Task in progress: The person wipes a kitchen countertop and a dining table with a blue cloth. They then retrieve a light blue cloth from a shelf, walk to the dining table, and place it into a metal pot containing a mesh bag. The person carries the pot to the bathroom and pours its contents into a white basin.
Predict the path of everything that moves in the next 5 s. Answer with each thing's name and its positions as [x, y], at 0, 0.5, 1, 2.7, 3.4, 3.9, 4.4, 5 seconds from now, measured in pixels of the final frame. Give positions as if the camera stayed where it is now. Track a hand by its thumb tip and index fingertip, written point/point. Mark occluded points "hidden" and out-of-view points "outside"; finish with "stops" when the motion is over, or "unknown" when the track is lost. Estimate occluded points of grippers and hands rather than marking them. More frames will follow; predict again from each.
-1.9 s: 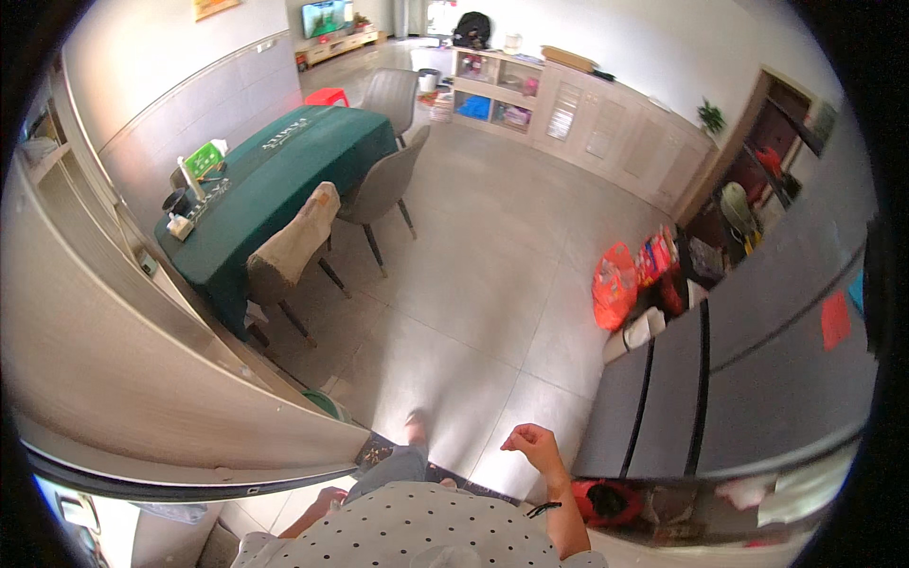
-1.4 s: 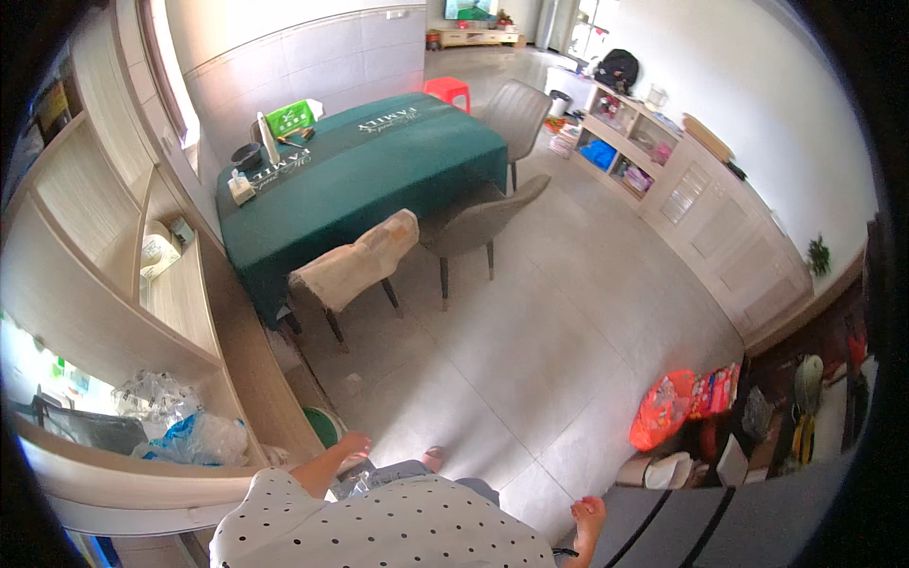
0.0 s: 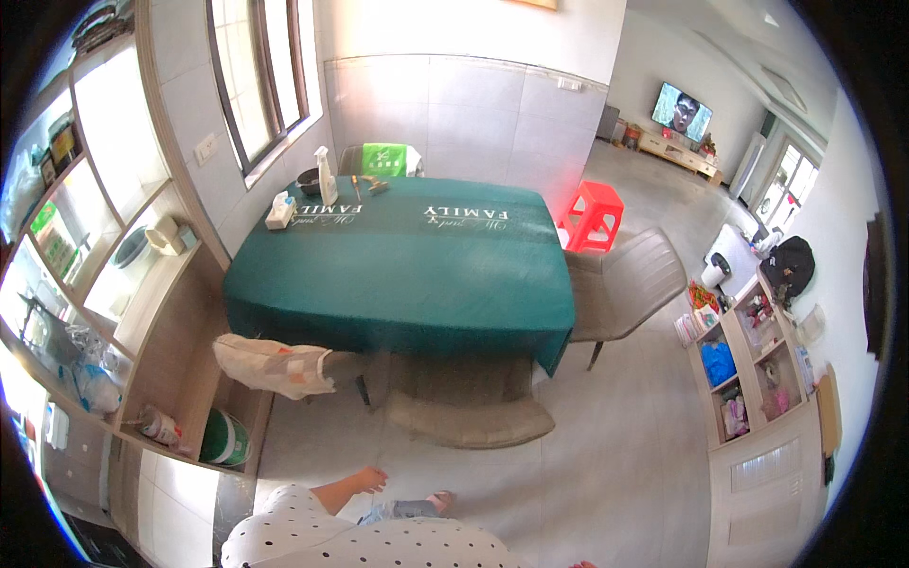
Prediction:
left hand: [386, 478]/[387, 479] [446, 494]/[445, 496] [509, 485]/[505, 484] [639, 328]/[638, 331] [659, 271]/[653, 280] [668, 291]/[660, 300] [646, 262]/[641, 265] [635, 224]/[632, 227]
right hand: [586, 562]/[580, 567] [651, 518]/[649, 521] [676, 426]/[673, 429] [721, 296]/[721, 298] [697, 251]/[696, 253] [687, 240]/[686, 242] stops

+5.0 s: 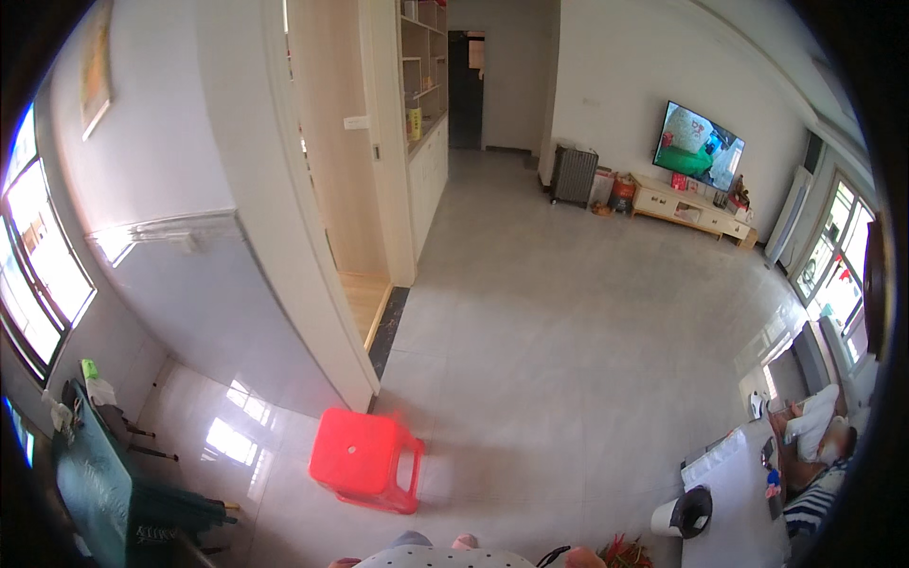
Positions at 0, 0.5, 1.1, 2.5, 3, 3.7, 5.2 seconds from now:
light blue cloth: hidden hidden hidden [389, 156] [393, 158] [434, 140] [445, 138]
left hand: [349, 547]/[351, 545] [375, 476]/[377, 479] [438, 340]/[442, 345] [467, 213]/[466, 216] [406, 150]/[404, 146] [437, 125]/[432, 126] [450, 130]/[447, 130]
right hand: [561, 547]/[558, 551] [572, 479]/[573, 480] [594, 371]/[593, 377] [569, 208]/[568, 210] [544, 194]/[541, 196] [486, 126]/[485, 128] [454, 125]/[447, 123]

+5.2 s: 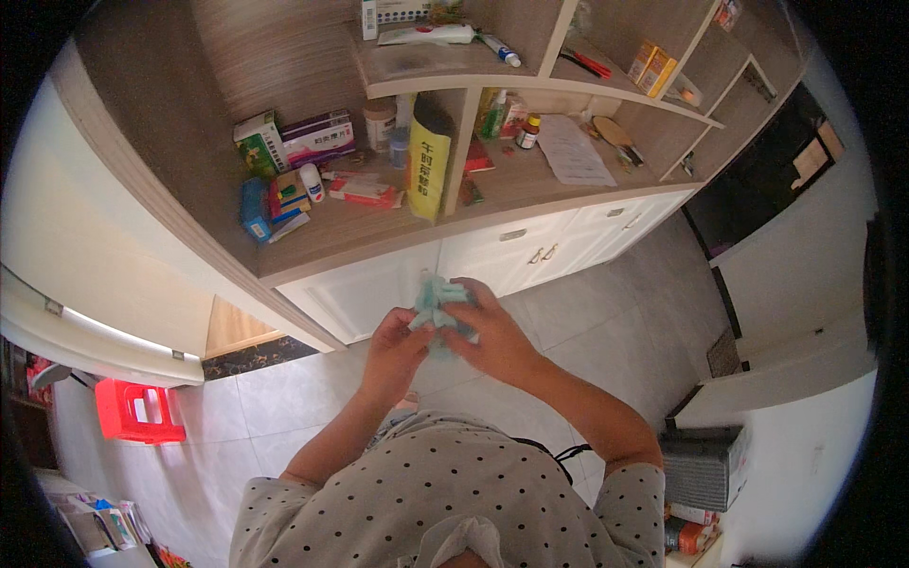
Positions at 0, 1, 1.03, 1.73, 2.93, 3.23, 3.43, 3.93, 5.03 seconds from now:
light blue cloth: [435, 308] [346, 323] [353, 323] [438, 325] [318, 388] [318, 386] [333, 377] [314, 452] [198, 547]
light blue cloth: [452, 301] [525, 287] [512, 293] [480, 283] [332, 191] [325, 220] [338, 220] [338, 220] hidden
left hand: [418, 328]/[414, 317] [327, 301]/[330, 302] [334, 303]/[337, 303] [390, 348]/[388, 336] [305, 388]/[309, 381] [299, 385]/[293, 359] [314, 406]/[312, 367] [329, 512]/[322, 500] [198, 567]/[199, 562]
right hand: [447, 329]/[449, 293] [498, 292]/[508, 288] [486, 304]/[499, 295] [454, 268]/[447, 283] [313, 180]/[325, 167] [336, 235]/[329, 204] [299, 330]/[299, 327] [269, 435]/[263, 431] [167, 556]/[164, 556]

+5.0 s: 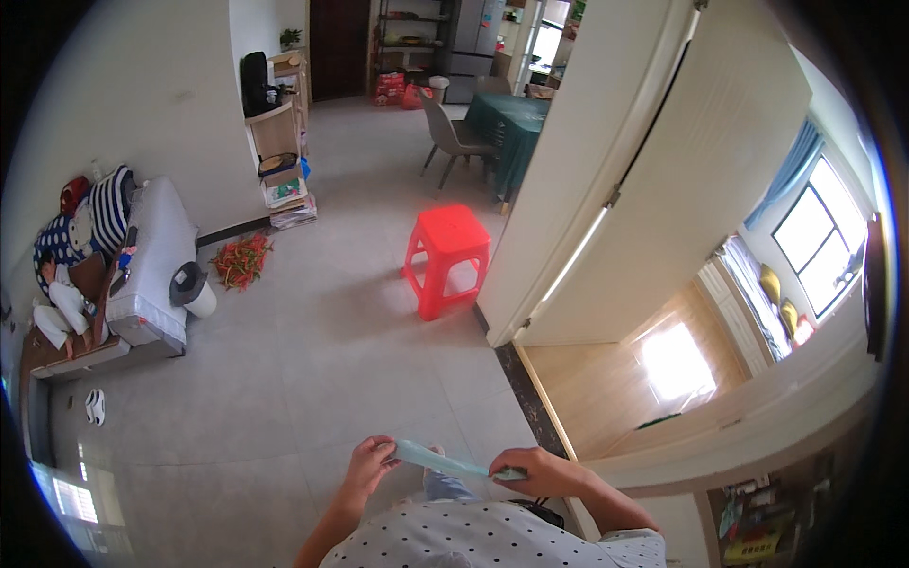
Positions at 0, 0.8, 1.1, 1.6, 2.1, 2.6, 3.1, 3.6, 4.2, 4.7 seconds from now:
light blue cloth: [440, 460] [361, 283] [336, 212] [361, 157] [388, 117] [436, 103] [484, 106] [523, 107] [578, 123] [597, 128]
left hand: [387, 441]/[391, 438] [313, 303]/[320, 304] [316, 220]/[324, 220] [361, 160]/[365, 164] [371, 126]/[374, 129] [421, 108]/[427, 101] [466, 108]/[468, 108] [510, 100]/[510, 99] [568, 117]/[566, 118] [589, 126]/[591, 131]
right hand: [500, 484]/[490, 473] [404, 267]/[391, 253] [374, 205]/[366, 197] [370, 144]/[365, 142] [397, 103]/[398, 104] [446, 98]/[447, 101] [496, 103]/[498, 105] [534, 113]/[533, 116] [590, 127]/[593, 129] [607, 127]/[608, 128]

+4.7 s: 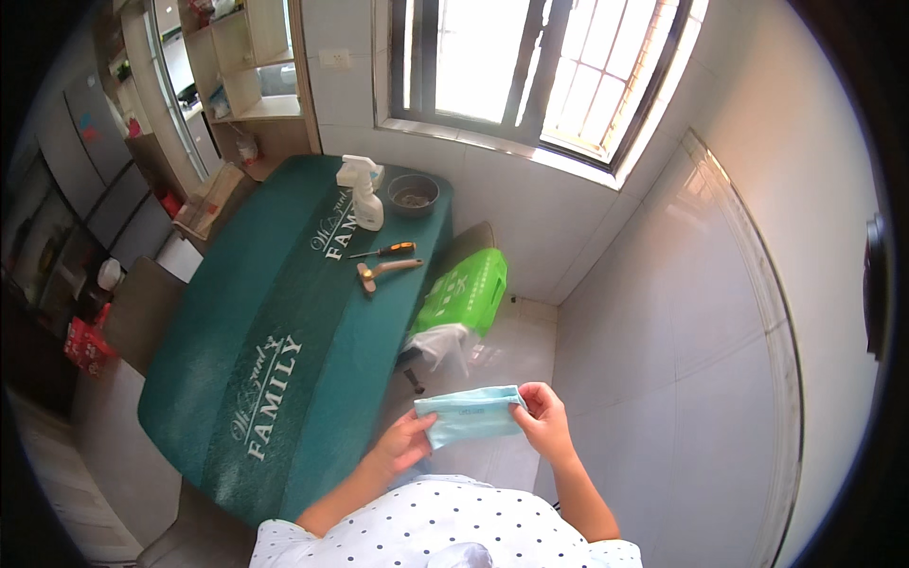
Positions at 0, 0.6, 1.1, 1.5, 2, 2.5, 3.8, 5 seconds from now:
light blue cloth: [470, 415] [492, 301] [526, 252] [540, 250] [543, 233] [566, 243] [567, 288] [613, 327]
gray metal pot: [413, 195] [413, 195] [413, 195] [413, 198] [456, 187] [523, 201] [546, 232] [611, 264]
gray mesh bag: [413, 199] [413, 199] [413, 199] [413, 199] [454, 203] [521, 219] [556, 250] [618, 286]
left hand: [435, 416]/[444, 403] [484, 313]/[476, 301] [433, 233]/[419, 238] [412, 221]/[392, 223] [443, 215]/[430, 204] [499, 228]/[487, 217] [542, 261]/[546, 259] [610, 292]/[613, 290]
right hand: [511, 404]/[516, 396] [517, 286]/[516, 273] [535, 253]/[524, 244] [534, 248]/[534, 248] [533, 233]/[537, 232] [557, 232]/[555, 235] [562, 270]/[554, 267] [618, 304]/[607, 295]

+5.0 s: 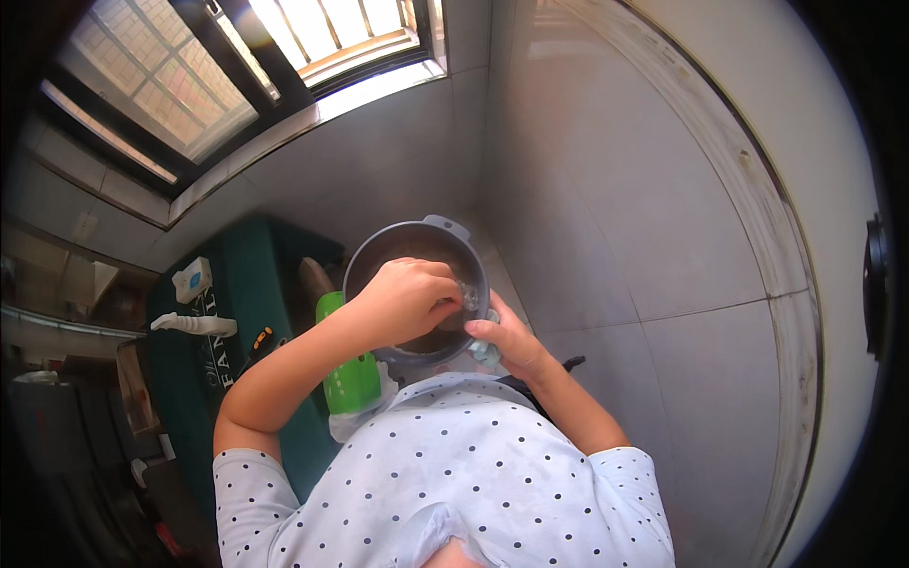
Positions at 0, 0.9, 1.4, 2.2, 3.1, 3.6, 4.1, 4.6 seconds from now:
light blue cloth: [486, 348] [489, 352] [525, 419] outside hidden hidden hidden hidden
gray metal pot: [418, 291] [426, 300] [493, 368] [541, 509] outside outside outside outside
gray mesh bag: [457, 298] [419, 305] [479, 368] [535, 486] outside outside outside outside
left hand: [450, 311]/[455, 303] [390, 322]/[400, 306] [419, 316]/[419, 280] [515, 464]/[532, 455] outside outside outside outside
right hand: [470, 324]/[462, 285] [474, 330]/[461, 292] [522, 402]/[529, 345] outside unknown

